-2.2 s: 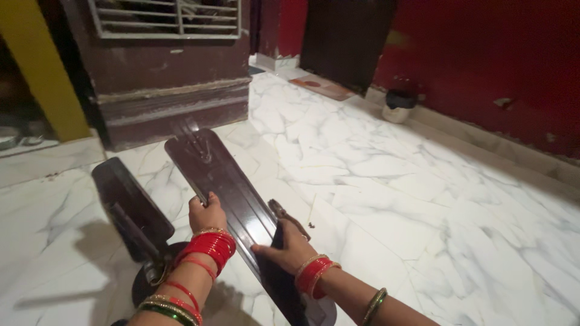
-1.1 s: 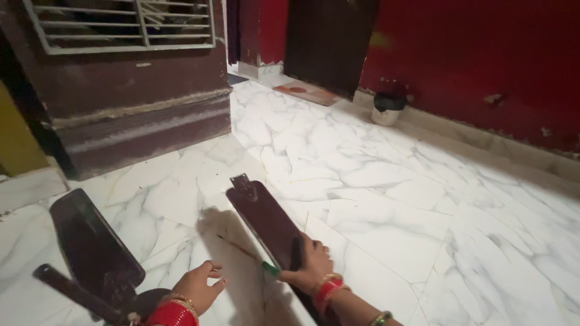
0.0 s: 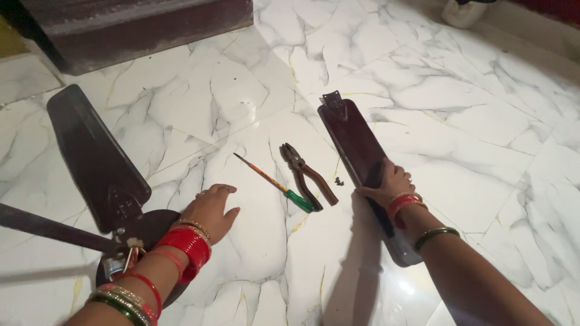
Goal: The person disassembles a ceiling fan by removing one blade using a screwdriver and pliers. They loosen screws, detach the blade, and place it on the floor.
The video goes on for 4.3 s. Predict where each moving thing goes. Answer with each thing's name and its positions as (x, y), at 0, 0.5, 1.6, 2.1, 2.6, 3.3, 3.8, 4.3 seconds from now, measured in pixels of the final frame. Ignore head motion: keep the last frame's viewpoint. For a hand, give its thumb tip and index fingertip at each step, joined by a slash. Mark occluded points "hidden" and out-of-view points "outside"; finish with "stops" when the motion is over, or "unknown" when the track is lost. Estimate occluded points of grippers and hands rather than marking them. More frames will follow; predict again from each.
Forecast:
ceiling fan with two blades: (140, 254) (140, 254) (140, 254) (141, 258) (153, 251) (165, 251) (164, 250) (153, 254)
left hand: (234, 212)/(230, 193) (222, 218)/(219, 200) (182, 259)/(192, 249) (84, 307)/(91, 291) outside/(104, 282) outside/(114, 269) (117, 291)/(120, 246) (147, 318)/(123, 250)
right hand: (358, 194)/(387, 159) (344, 193)/(353, 168) (266, 225)/(276, 187) (205, 279)/(198, 236) (167, 281)/(171, 235) (183, 285)/(182, 232) (165, 312)/(176, 254) (169, 310)/(143, 278)

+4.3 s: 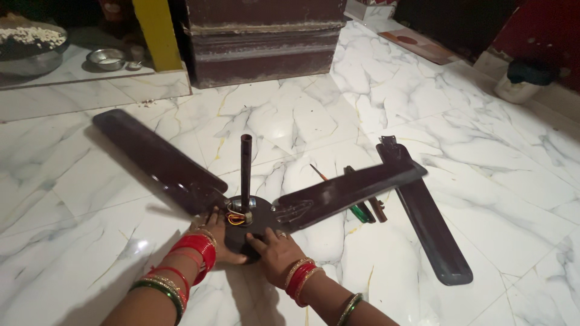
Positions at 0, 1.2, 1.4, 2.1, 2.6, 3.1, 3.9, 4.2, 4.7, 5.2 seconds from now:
ceiling fan with two blades: (245, 225) (243, 227) (242, 227) (241, 229) (242, 229) (240, 230) (240, 231) (240, 232) (270, 242) (283, 240)
green-handled screwdriver: (328, 182) (328, 182) (328, 182) (337, 194) (336, 188) (329, 197) (305, 189) (294, 201) (318, 233) (332, 236)
left hand: (243, 264)/(230, 214) (243, 252)/(229, 205) (243, 252)/(231, 205) (243, 253)/(227, 203) (240, 255)/(226, 211) (242, 255)/(226, 206) (241, 257)/(231, 209) (244, 257)/(224, 212) (271, 268)/(254, 227) (286, 267)/(266, 226)
right hand: (262, 260)/(248, 233) (308, 221)/(315, 212) (320, 213)/(328, 198) (327, 210)/(342, 206) (328, 213)/(335, 199) (329, 208)/(331, 207) (322, 199)/(313, 187) (297, 214)/(301, 211) (322, 240)/(321, 228) (342, 244)/(341, 237)

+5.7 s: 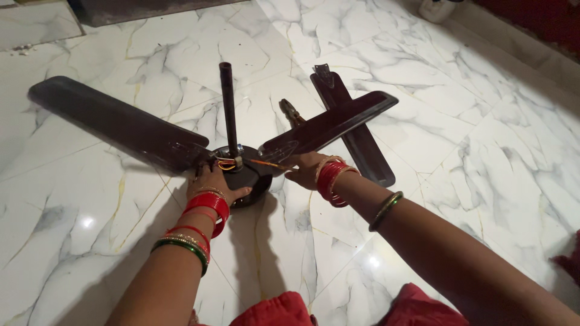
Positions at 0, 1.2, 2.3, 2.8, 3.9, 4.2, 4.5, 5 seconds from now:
ceiling fan with two blades: (239, 172) (240, 169) (241, 168) (240, 168) (227, 164) stops
green-handled screwdriver: (281, 167) (313, 145) (308, 148) (305, 148) (303, 146) stops
left hand: (250, 191)/(214, 164) (258, 190)/(218, 151) (256, 188)/(220, 160) (251, 191)/(219, 158) (256, 180)/(217, 151) (251, 181)/(221, 155) stops
right hand: (288, 175)/(285, 167) (326, 144)/(320, 140) (325, 144)/(325, 142) (318, 146)/(321, 144) (318, 142)/(315, 140) (312, 143)/(309, 140) (310, 147)/(307, 144) (311, 148)/(309, 145)

